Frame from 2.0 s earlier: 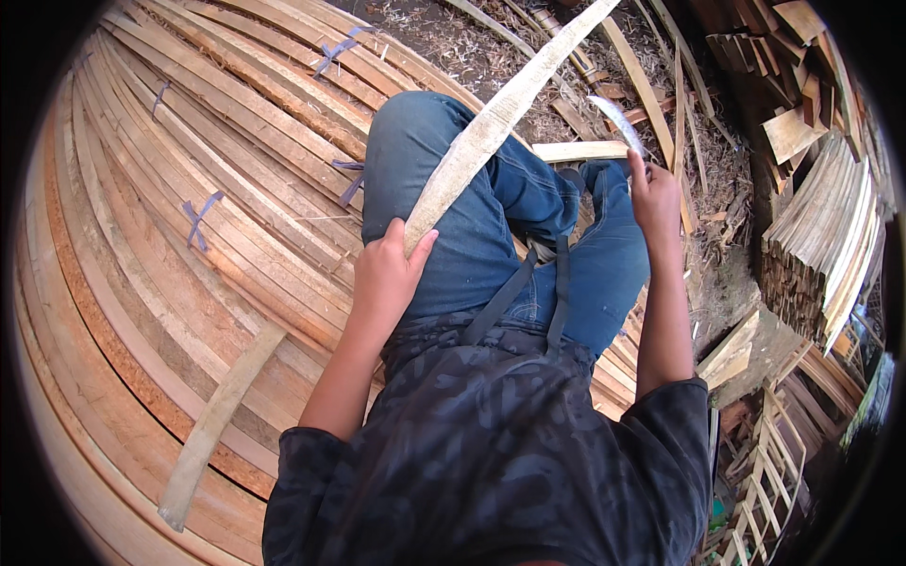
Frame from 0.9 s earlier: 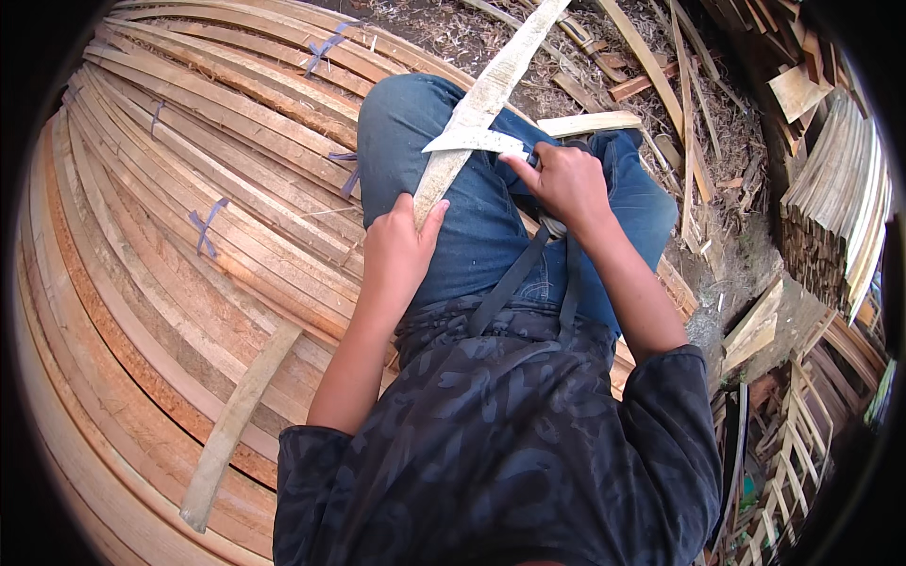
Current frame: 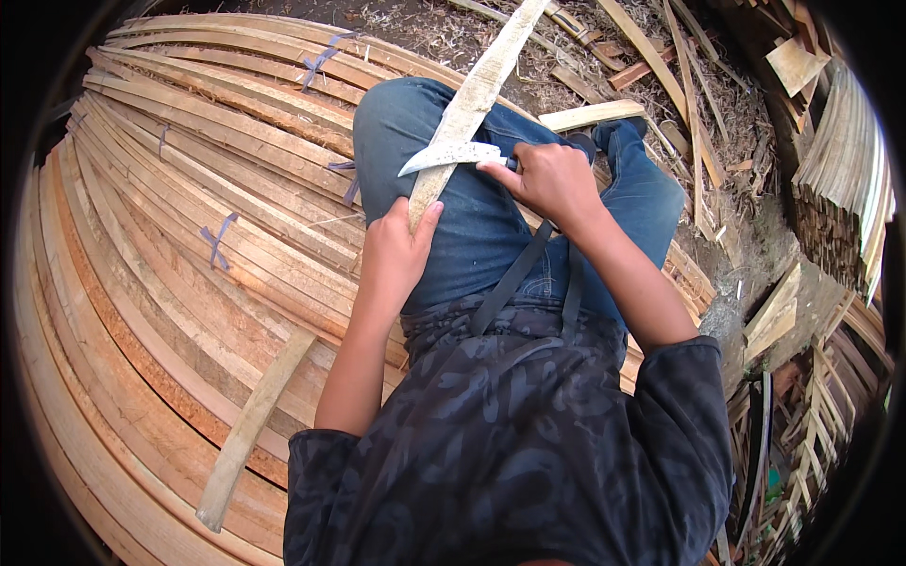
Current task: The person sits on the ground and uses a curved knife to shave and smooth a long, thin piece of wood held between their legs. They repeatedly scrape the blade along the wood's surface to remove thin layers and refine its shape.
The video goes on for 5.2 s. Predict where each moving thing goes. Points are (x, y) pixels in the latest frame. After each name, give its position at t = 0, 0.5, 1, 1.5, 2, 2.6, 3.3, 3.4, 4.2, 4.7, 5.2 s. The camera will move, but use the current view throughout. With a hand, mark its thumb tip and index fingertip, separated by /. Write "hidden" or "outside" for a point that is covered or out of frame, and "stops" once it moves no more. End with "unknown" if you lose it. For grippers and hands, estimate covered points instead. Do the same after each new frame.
long thin wooden slat: (436, 175) (437, 161) (426, 155) (422, 145) (420, 151) (422, 133) (434, 123) (428, 127) (435, 125) stops
curved knife: (473, 153) (492, 119) (482, 91) (472, 84) (438, 126) (461, 73) (535, 6) (495, 30) outside outside outside
left hand: (433, 204)/(412, 223) (429, 206)/(419, 233) (412, 198)/(410, 234) (406, 188)/(402, 229) (400, 182)/(402, 228) (393, 179)/(401, 227) (395, 174)/(399, 224) (392, 176)/(397, 226) (390, 174)/(390, 226) stops
right hand: (492, 153)/(540, 159) (524, 120)/(562, 148) (502, 111)/(545, 126) (489, 101)/(533, 114) (460, 127)/(508, 132) (485, 78)/(527, 102) (540, 23)/(574, 64) (507, 52)/(547, 83) (577, 11)/(608, 51) (596, 6)/(620, 46) outside/(638, 29)

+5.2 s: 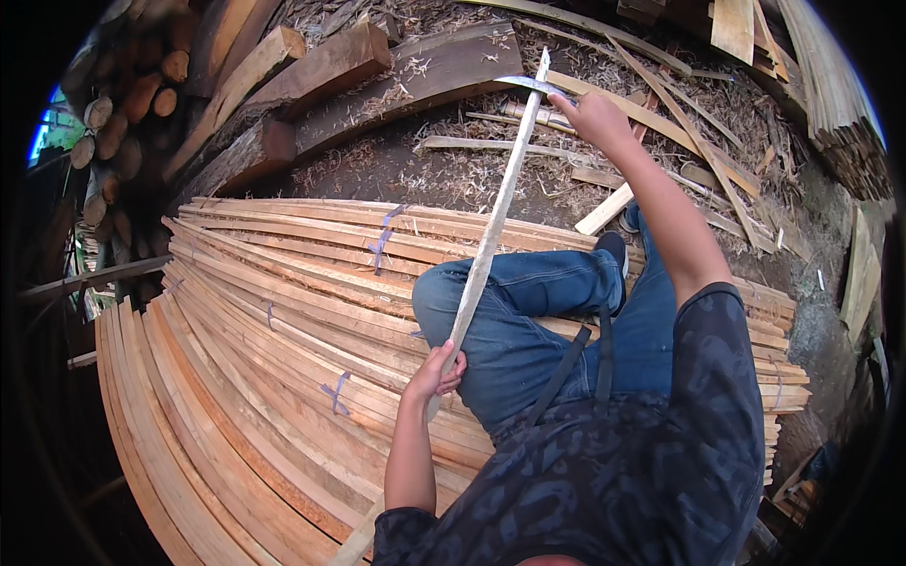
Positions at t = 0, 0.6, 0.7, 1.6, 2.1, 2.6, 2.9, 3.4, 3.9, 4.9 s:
long thin wooden slat: (474, 287) (470, 290) (467, 292) (488, 330) (497, 326) (500, 324) (497, 324) (496, 325) (493, 323) (487, 351)
curved knife: (541, 86) (560, 79) (534, 149) (529, 246) (548, 239) (556, 236) (638, 79) (660, 70) (641, 72) (486, 323)
left hand: (449, 338)/(458, 374) (444, 341)/(454, 375) (443, 344)/(453, 377) (471, 397)/(468, 405) (477, 393)/(471, 395) (475, 391)/(470, 395) (472, 392)/(469, 398) (474, 391)/(468, 396) (474, 390)/(467, 392) (483, 390)/(479, 399)
right hand: (546, 106)/(587, 127) (568, 102)/(601, 128) (546, 160)/(583, 168) (545, 250)/(585, 247) (568, 229)/(605, 226) (577, 228)/(614, 224) (643, 106)/(665, 136) (662, 96)/(681, 131) (649, 96)/(664, 134) (500, 322)/(540, 309)

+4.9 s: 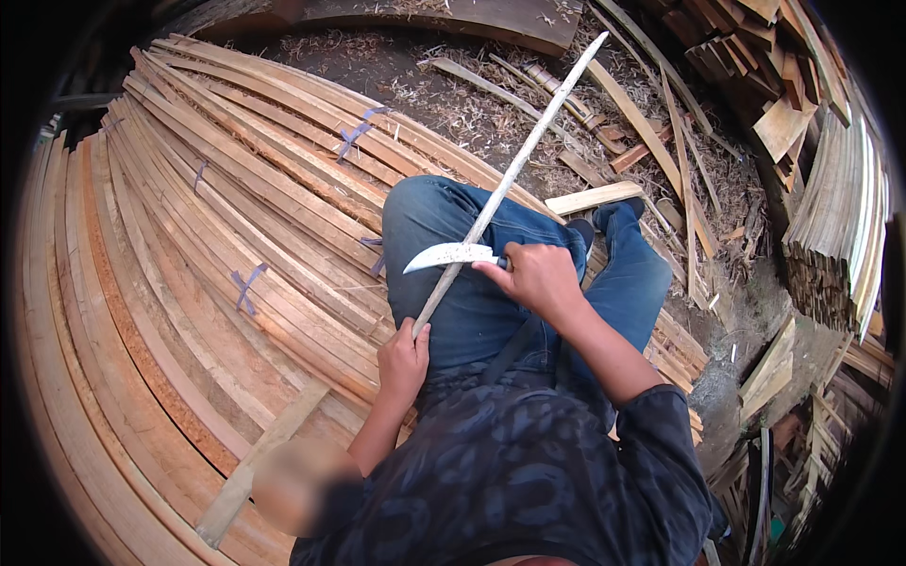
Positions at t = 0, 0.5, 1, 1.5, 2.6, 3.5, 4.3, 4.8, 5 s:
long thin wooden slat: (443, 284) (460, 275) (460, 269) (460, 272) (458, 272) (461, 266) (465, 255) stops
curved knife: (464, 253) (521, 192) (531, 185) (487, 244) (553, 170) (551, 155) (505, 217) (616, 163) (532, 187)
left hand: (427, 326)/(417, 335) (434, 324)/(423, 331) (436, 316)/(423, 326) (439, 313)/(425, 321) (438, 313)/(424, 324) (444, 303)/(429, 319) stops
right hand: (485, 258)/(524, 261) (529, 213)/(568, 223) (532, 217)/(567, 227) (504, 250)/(544, 247) (552, 198)/(589, 207) (546, 182)/(580, 199) (521, 237)/(549, 239) (623, 192)/(630, 201) (554, 213)/(578, 223)

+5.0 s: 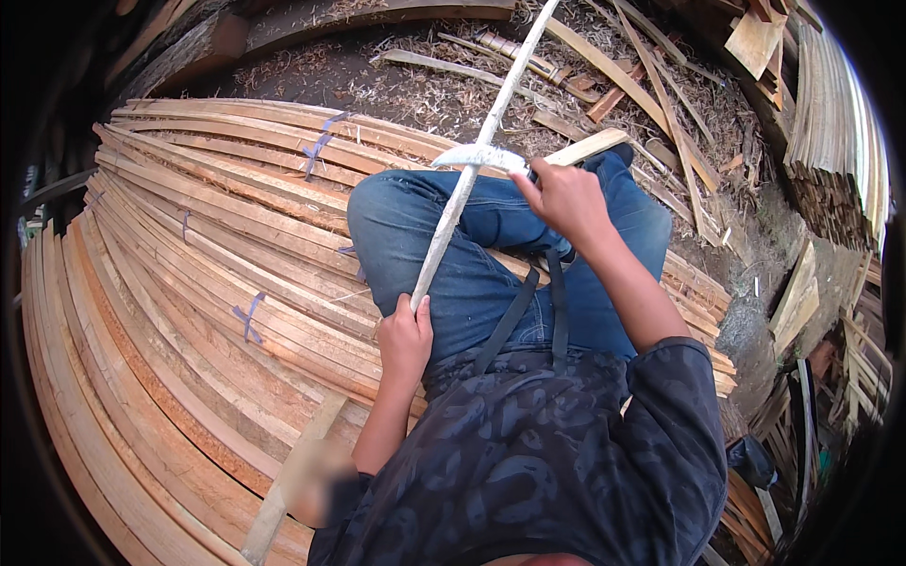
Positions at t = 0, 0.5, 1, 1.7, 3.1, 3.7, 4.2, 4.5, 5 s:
long thin wooden slat: (440, 241) (448, 240) (449, 236) (457, 240) (425, 251) (433, 243) (430, 234) stops
curved knife: (493, 157) (536, 116) (521, 117) (551, 118) (460, 201) (574, 63) (474, 139) (536, 75) (477, 143)
left hand: (426, 294)/(416, 311) (427, 291)/(417, 308) (432, 287)/(420, 305) (433, 291)/(421, 310) (415, 309)/(411, 325) (420, 303)/(416, 321) (421, 295)/(417, 317) stops
right hand: (520, 179)/(551, 184) (537, 134)/(574, 150) (531, 139)/(567, 151) (565, 142)/(575, 146) (491, 227)/(507, 216) (564, 109)/(577, 116) (501, 165)/(521, 161) (555, 115)/(571, 121) (501, 168)/(520, 165)

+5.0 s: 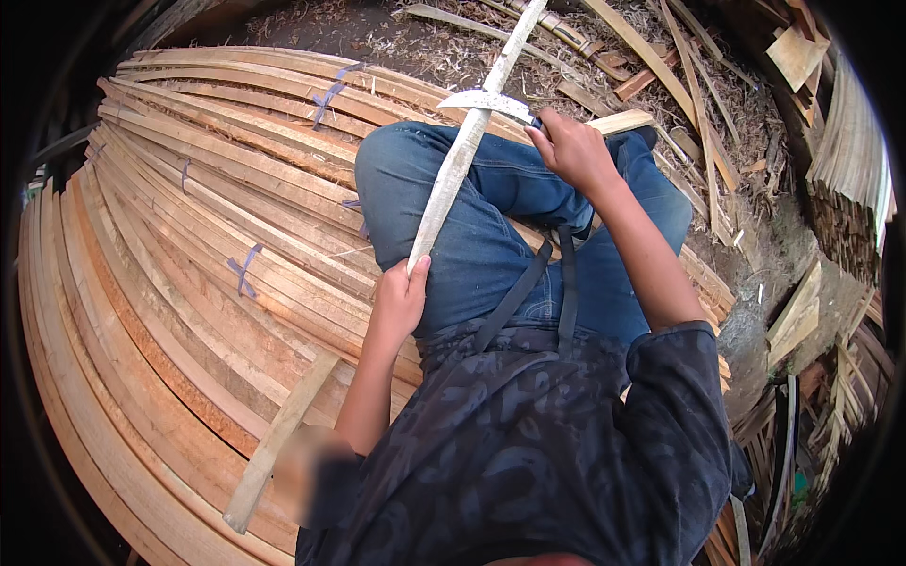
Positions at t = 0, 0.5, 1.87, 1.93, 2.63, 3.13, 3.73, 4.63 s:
curved knife: (500, 105) (501, 106) (466, 168) (511, 93) (468, 151) (486, 139) (518, 88) (511, 111)
right hand: (523, 133)/(543, 133) (519, 144)/(538, 144) (510, 166)/(532, 161) (533, 121)/(555, 123) (503, 175)/(525, 166) (517, 165)/(535, 164) (536, 116)/(556, 120) (525, 141)/(540, 148)

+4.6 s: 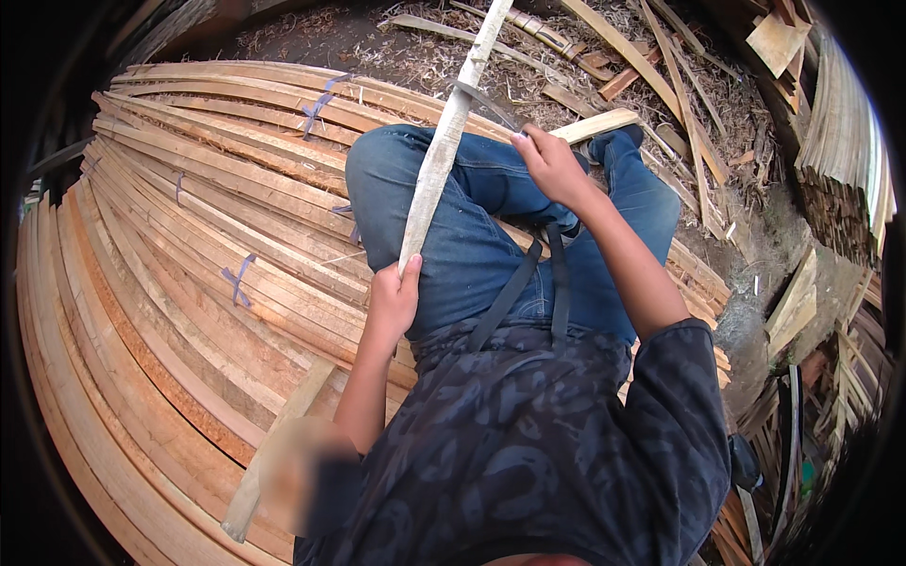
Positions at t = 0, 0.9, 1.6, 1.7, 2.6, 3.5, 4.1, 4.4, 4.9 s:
long thin wooden slat: (429, 191) (417, 211) (429, 214) (427, 220) (432, 194) (422, 198) (427, 193) (429, 203) (433, 203)
curved knife: (495, 110) (548, 146) (477, 159) (468, 176) (516, 62) (463, 149) (493, 125) (495, 156) (494, 148)
left hand: (415, 255)/(413, 285) (401, 276)/(387, 291) (416, 267)/(399, 273) (416, 265)/(399, 272) (418, 251)/(404, 261) (410, 252)/(400, 262) (410, 255)/(398, 262) (414, 270)/(394, 278) (416, 263)/(396, 274)
right hand: (510, 139)/(525, 146) (552, 176)/(560, 191) (508, 178)/(531, 168) (505, 177)/(530, 167) (535, 98)/(554, 105) (489, 161)/(505, 149) (511, 159)/(526, 165) (507, 189)/(515, 189) (526, 165)/(544, 157)

